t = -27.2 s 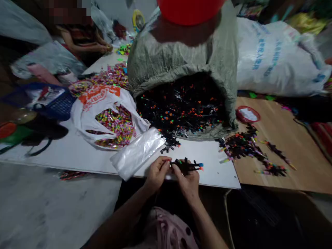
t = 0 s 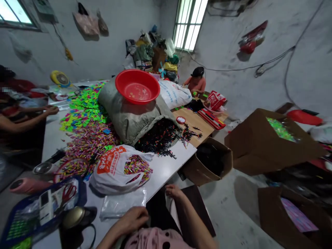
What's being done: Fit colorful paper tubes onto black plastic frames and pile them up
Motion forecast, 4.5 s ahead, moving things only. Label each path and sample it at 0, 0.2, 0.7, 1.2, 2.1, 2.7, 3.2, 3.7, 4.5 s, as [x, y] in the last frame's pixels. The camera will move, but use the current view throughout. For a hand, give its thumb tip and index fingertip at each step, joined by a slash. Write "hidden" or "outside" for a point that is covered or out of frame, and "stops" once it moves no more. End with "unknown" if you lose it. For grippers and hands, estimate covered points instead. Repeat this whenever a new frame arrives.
left hand: [146, 218]/[148, 220] [154, 196]/[155, 195] [176, 165]/[178, 164] [180, 174]/[180, 173] [164, 163]/[165, 162] [166, 169]/[166, 169] unknown
right hand: [164, 182]/[164, 184] [164, 155]/[165, 156] [176, 141]/[174, 136] [172, 152]/[170, 151] [173, 148]/[170, 147] unknown

